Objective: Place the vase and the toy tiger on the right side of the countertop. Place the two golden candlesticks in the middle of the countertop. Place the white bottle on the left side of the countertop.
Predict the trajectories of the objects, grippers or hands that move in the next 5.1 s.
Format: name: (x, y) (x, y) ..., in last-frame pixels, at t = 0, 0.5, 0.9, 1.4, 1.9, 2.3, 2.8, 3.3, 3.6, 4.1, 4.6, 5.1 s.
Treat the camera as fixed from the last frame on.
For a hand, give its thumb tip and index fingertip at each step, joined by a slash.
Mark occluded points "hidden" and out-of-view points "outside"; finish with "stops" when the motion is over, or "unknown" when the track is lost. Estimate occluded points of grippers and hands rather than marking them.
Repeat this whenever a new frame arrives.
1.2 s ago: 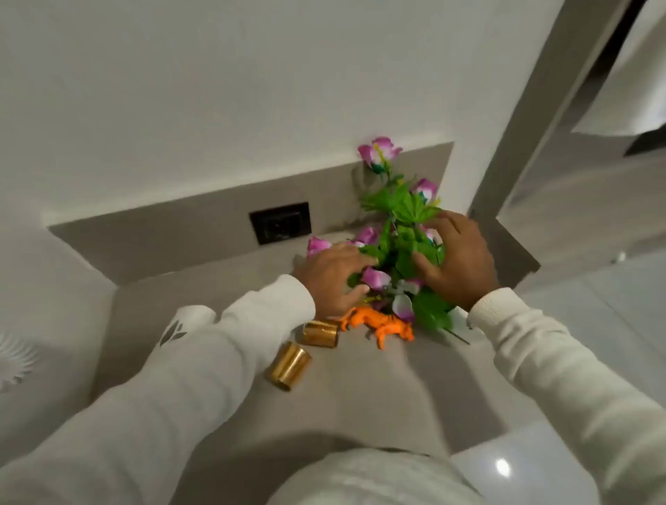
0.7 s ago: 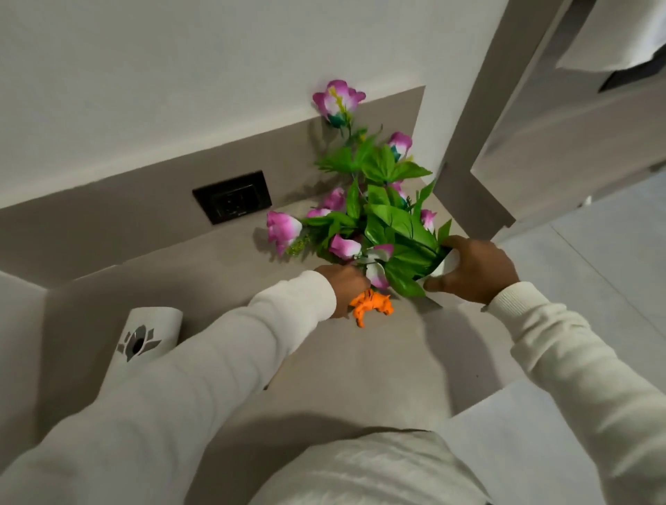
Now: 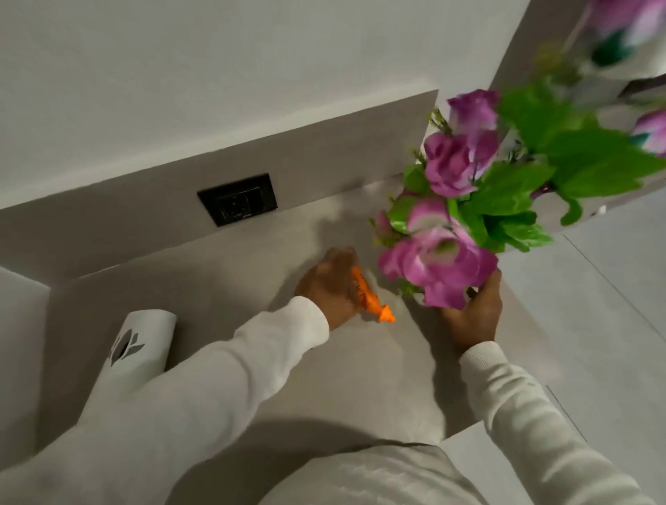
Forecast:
white vase with pink flowers: (484, 208) (451, 142) (445, 125) (399, 142) stops
orange toy tiger: (370, 299) (362, 251) (359, 224) (354, 221) stops
golden candlestick: (266, 374) (266, 374) (266, 374) (266, 374) (251, 341) (256, 332) (238, 245) (234, 235) stops
golden candlestick: (302, 325) (302, 325) (302, 325) (302, 325) (299, 306) (306, 309) (284, 231) (273, 218) stops
white bottle with lotus logo: (129, 362) (129, 362) (129, 362) (129, 362) (129, 362) (129, 362) (129, 362) (129, 362) (129, 379) (50, 341) (61, 336) (4, 279)
left hand: (353, 286)/(354, 261) (358, 237)/(350, 233) (361, 212)/(347, 206) (281, 346)/(256, 322) (275, 355)/(248, 329) (278, 346)/(251, 321) (254, 258)/(231, 239) (222, 282)/(197, 257) (161, 375)/(111, 357) (116, 327)/(21, 332) (135, 346)/(76, 357) (89, 292)/(39, 313)
right hand: (424, 284)/(464, 258) (407, 232)/(447, 205) (400, 217)/(436, 192) (378, 287)/(402, 260) (287, 330)/(298, 300) (296, 332)/(308, 297) (276, 252)/(289, 227) (261, 283)/(284, 241) (225, 375)/(238, 310) (200, 406)/(204, 335) (191, 387)/(188, 332) (185, 372)/(178, 321)

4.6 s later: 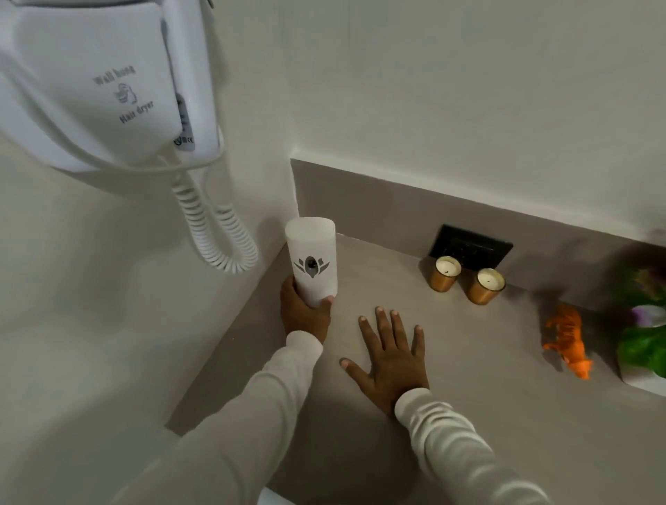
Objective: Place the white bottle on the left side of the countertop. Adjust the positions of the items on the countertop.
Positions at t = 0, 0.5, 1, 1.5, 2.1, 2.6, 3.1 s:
white vase with pink flowers: (645, 333) (645, 333) (645, 333) (645, 333) (645, 333) (645, 333) outside
orange toy tiger: (569, 339) (569, 339) (569, 339) (569, 339) (569, 339) (569, 339) (575, 302)
golden candlestick: (444, 273) (444, 273) (444, 273) (444, 273) (450, 258) (514, 230) (514, 230)
white bottle with lotus logo: (313, 262) (305, 207) (307, 202) stops
left hand: (332, 299)/(299, 278) (326, 242)/(294, 235) (325, 253)/(301, 241) (454, 295)/(429, 266) (448, 283)/(422, 258) (569, 382)/(560, 331) (581, 333)/(583, 299)
right hand: (346, 358)/(365, 316) (346, 343)/(362, 303) (358, 333)/(373, 305) (467, 306)/(499, 308) (470, 298)/(503, 297) (602, 418)/(645, 428) (624, 329)/outside

